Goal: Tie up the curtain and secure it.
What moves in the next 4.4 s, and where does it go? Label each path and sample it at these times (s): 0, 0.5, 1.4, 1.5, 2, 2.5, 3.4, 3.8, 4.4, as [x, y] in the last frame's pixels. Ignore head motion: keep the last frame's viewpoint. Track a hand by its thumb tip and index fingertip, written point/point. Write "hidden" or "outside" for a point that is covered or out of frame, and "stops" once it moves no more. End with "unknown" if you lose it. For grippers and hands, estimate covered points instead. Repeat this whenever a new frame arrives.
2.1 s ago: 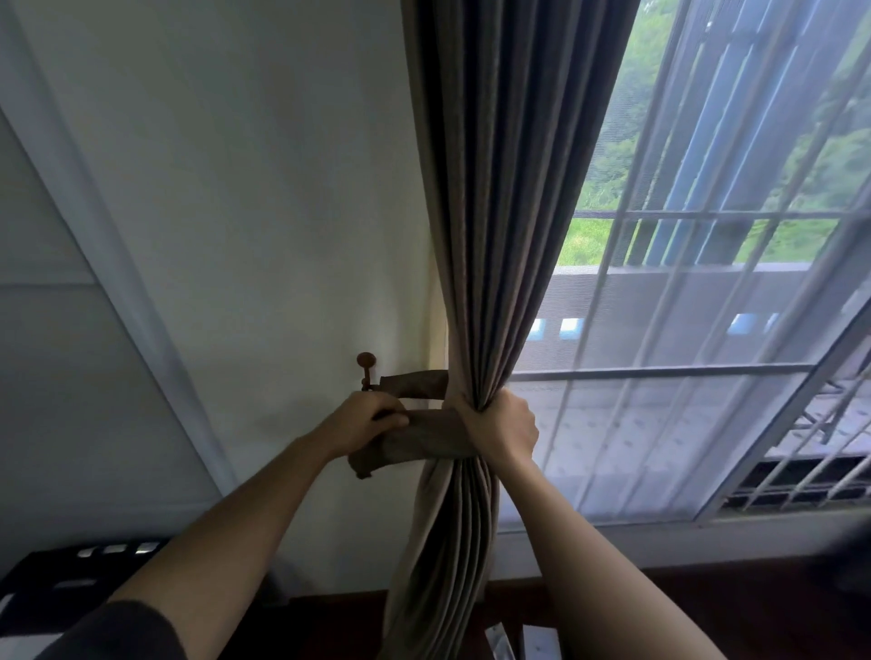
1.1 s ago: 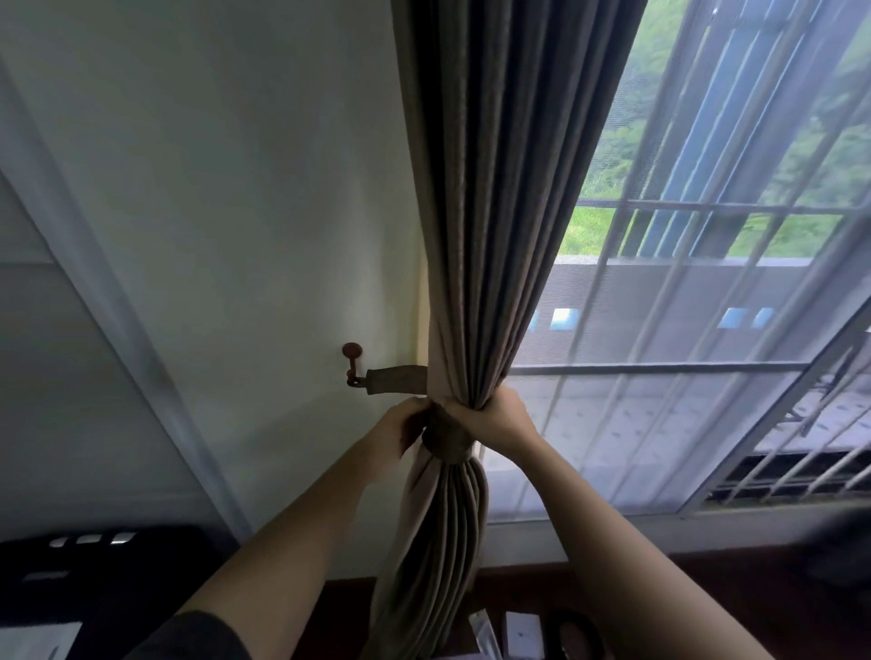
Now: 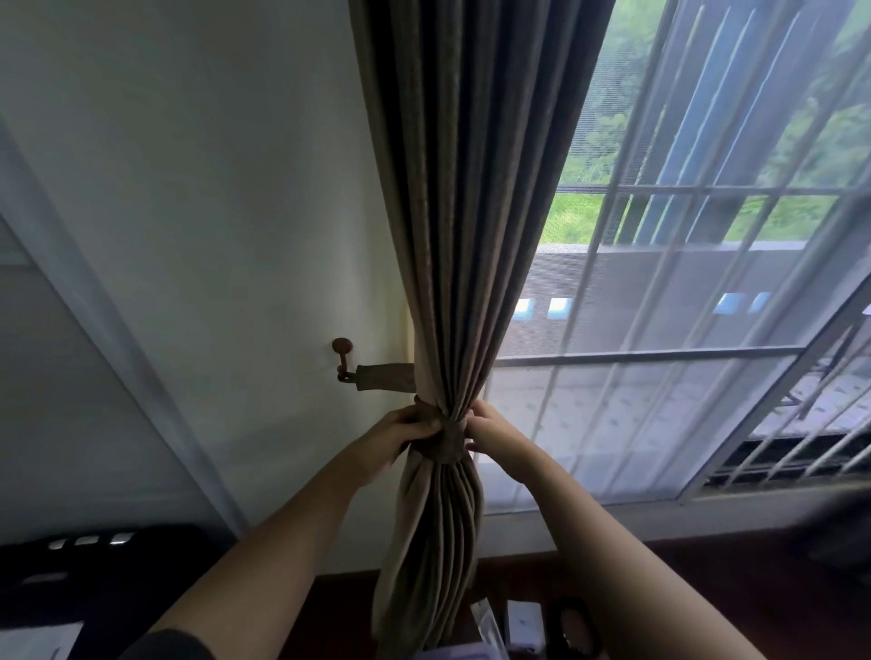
brown fabric curtain tieback: [444, 438] [444, 434] [453, 429] [452, 430] [437, 408] [412, 422] [381, 403] [387, 408] [402, 400]
left hand: [438, 426]/[454, 419] [443, 426]/[448, 408] [447, 414]/[449, 401] [444, 413]/[443, 399] [474, 470]/[453, 441] [381, 451]/[373, 453] [342, 365]/[336, 359] [348, 370]/[346, 372] [348, 464]/[347, 430]
right hand: [454, 425]/[438, 402] [447, 406]/[438, 414] [476, 419]/[471, 421] [467, 433]/[462, 429] [450, 411]/[459, 424] [415, 422]/[428, 400] [394, 398]/[402, 388] [396, 400]/[406, 393] [459, 500]/[469, 471]

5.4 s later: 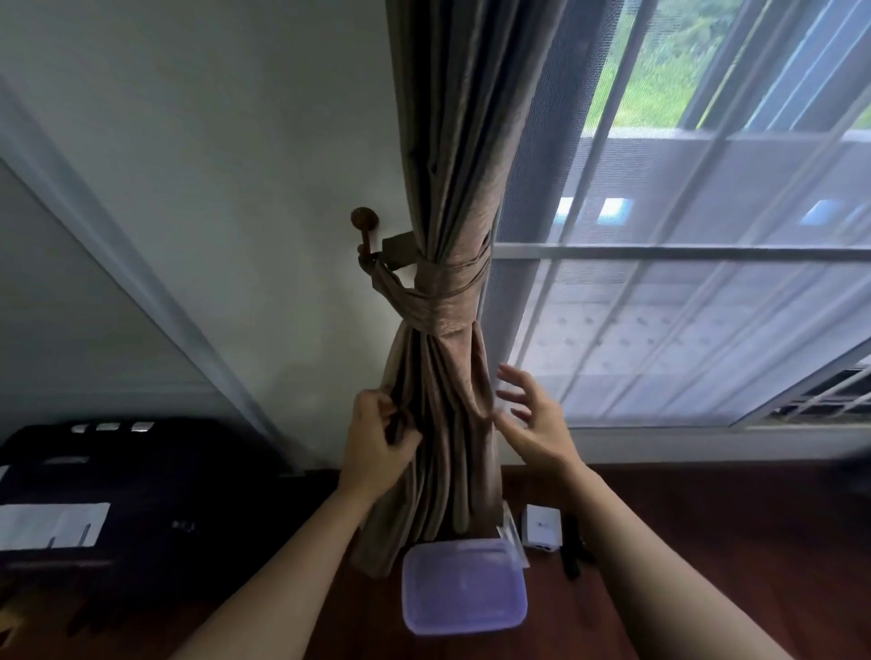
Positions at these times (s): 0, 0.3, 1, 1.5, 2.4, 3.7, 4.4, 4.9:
brown pleated curtain: [449, 231] [448, 234] [451, 234] [458, 232] [456, 233] [444, 226] [437, 229] [429, 234]
left hand: [419, 426]/[398, 401] [415, 421]/[406, 417] [422, 372]/[413, 362] [434, 365]/[422, 378] [434, 361]/[424, 360] [420, 405]/[407, 408] [416, 425]/[403, 433] [417, 421]/[398, 413]
right hand: [483, 411]/[490, 373] [470, 401]/[481, 405] [487, 347]/[485, 322] [473, 338]/[472, 336] [476, 344]/[479, 333] [487, 404]/[493, 402] [472, 421]/[473, 408] [482, 432]/[493, 378]

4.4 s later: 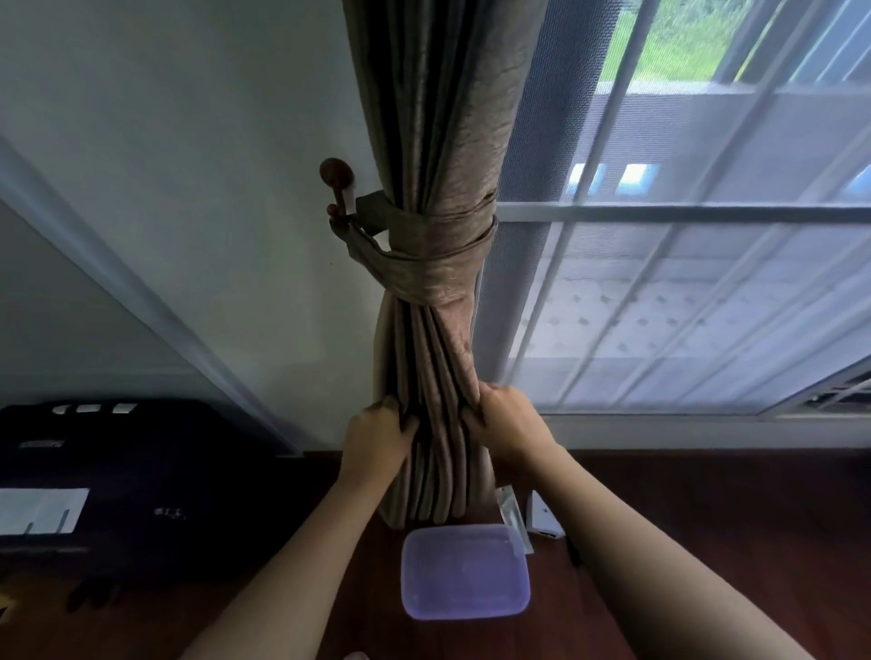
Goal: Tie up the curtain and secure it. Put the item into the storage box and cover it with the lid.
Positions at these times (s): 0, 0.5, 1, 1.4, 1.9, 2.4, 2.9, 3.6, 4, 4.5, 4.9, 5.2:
brown pleated curtain: [438, 196] [429, 202] [439, 461] stops
translucent purple storage box: [464, 576] [464, 576] [464, 576] [464, 576] [464, 576] [464, 576] [465, 579] [593, 632] [598, 635] stops
translucent purple lid: [464, 572] [464, 572] [464, 572] [464, 572] [464, 572] [464, 572] [463, 573] [593, 628] stops
left hand: [405, 415]/[391, 423] [404, 412]/[384, 402] [394, 468]/[370, 453] outside/[423, 650] outside [448, 608]/[428, 599] [412, 593]/[391, 583] [540, 646]/[526, 627] [546, 612]/[523, 598] [548, 613]/[533, 604] [543, 616]/[530, 607] [557, 606]/[537, 591]
right hand: [468, 412]/[470, 397] [479, 425]/[493, 363] [571, 443]/[576, 420] outside/[660, 616] outside/[659, 646] [536, 601]/[553, 573] [513, 583]/[527, 560] [650, 655]/[656, 624] [656, 652]/[661, 622] [657, 652]/[668, 649] stops

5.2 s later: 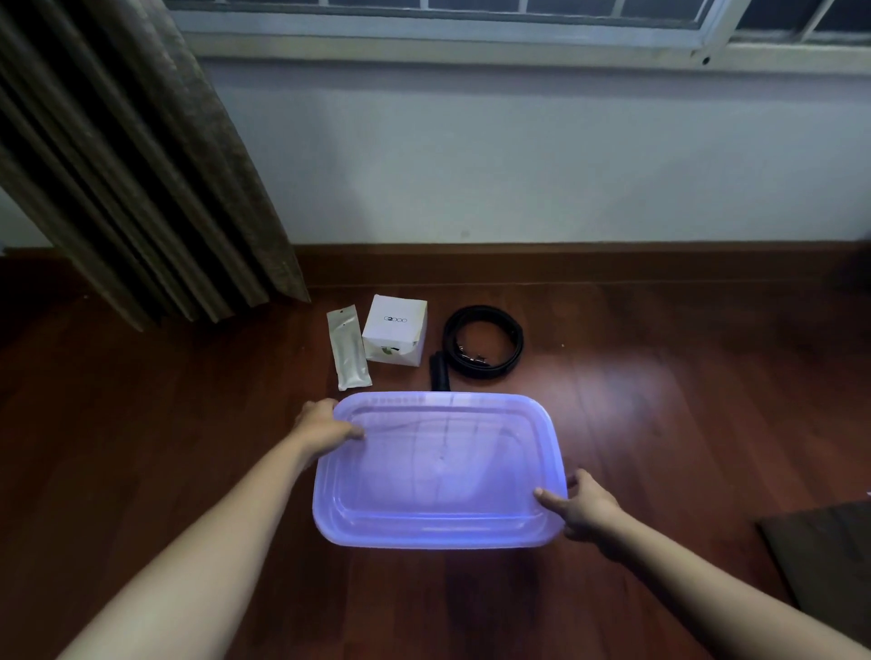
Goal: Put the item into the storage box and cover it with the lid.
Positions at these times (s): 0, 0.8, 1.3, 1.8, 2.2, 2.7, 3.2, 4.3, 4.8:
translucent purple lid: [440, 468] [438, 466] [446, 460] [371, 378] [221, 405] [182, 467] [187, 481] [195, 457] [195, 457]
left hand: [368, 428]/[346, 418] [363, 409]/[338, 408] [365, 396]/[342, 399] [258, 354]/[241, 339] [95, 385]/[94, 365] [77, 466]/[73, 450] [110, 459]/[86, 445] [383, 336]/[378, 308] [415, 356]/[398, 322]
right hand: [531, 489]/[560, 491] [532, 487]/[560, 492] [552, 479]/[570, 483] [480, 409]/[500, 415] [323, 435]/[359, 420] [305, 485]/[314, 452] [269, 492]/[293, 453] [516, 444]/[542, 413] [518, 455]/[546, 422]

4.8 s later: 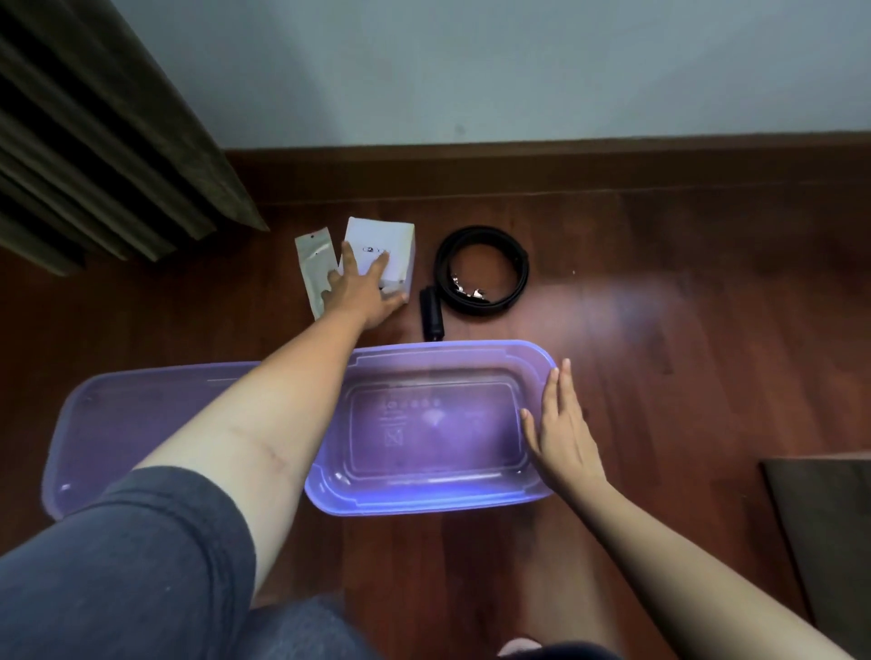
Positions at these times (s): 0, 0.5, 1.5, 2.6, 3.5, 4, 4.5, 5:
small white cardboard box: [378, 256] [378, 258] [387, 283] [375, 410] [385, 410] stops
coiled black belt: [480, 269] [480, 269] [480, 269] [480, 269] [481, 269] [507, 373] [480, 414] [479, 419]
left hand: [404, 294]/[382, 252] [387, 293]/[382, 262] [348, 337]/[346, 307] [376, 457]/[366, 406] [467, 293]/[473, 281] [465, 418]/[478, 395] [444, 434]/[457, 432] [466, 344]/[454, 341]
right hand: [522, 408]/[554, 369] [524, 410]/[559, 373] [523, 409]/[555, 374] [521, 414]/[554, 371] [531, 408]/[554, 366] [565, 398]/[557, 368] [555, 408]/[557, 369] [548, 405]/[557, 369]

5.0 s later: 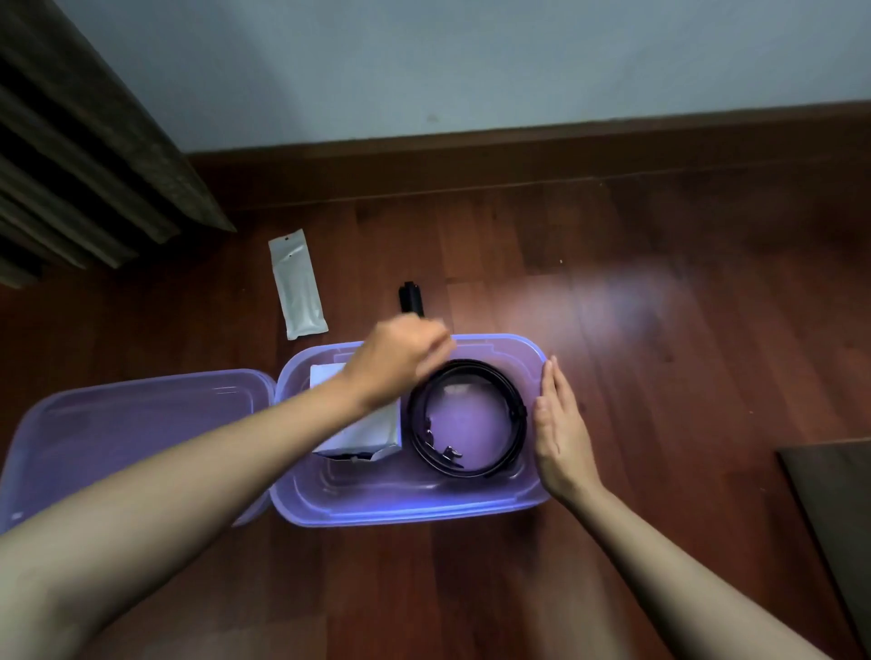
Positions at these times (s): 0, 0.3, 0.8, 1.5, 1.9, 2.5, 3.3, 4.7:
small black cylinder: [411, 299] [418, 308] [478, 386] [471, 415] [471, 415] [471, 415] [471, 415] hidden
flat white plastic packet: [298, 284] [298, 284] [298, 284] [298, 284] [295, 275] [399, 317] [429, 416] [408, 435]
left hand: [446, 336]/[434, 335] [433, 310]/[400, 292] [472, 401]/[499, 373] [351, 249]/[333, 246] [331, 306]/[293, 280] [377, 332]/[383, 293] [434, 466]/[419, 415] [320, 396]/[298, 343]
right hand: [537, 396]/[547, 360] [540, 398]/[547, 361] [540, 396]/[549, 361] [532, 395]/[548, 360] [531, 397]/[547, 360] [530, 397]/[547, 360] [528, 400]/[546, 361] [398, 371]/[442, 312]

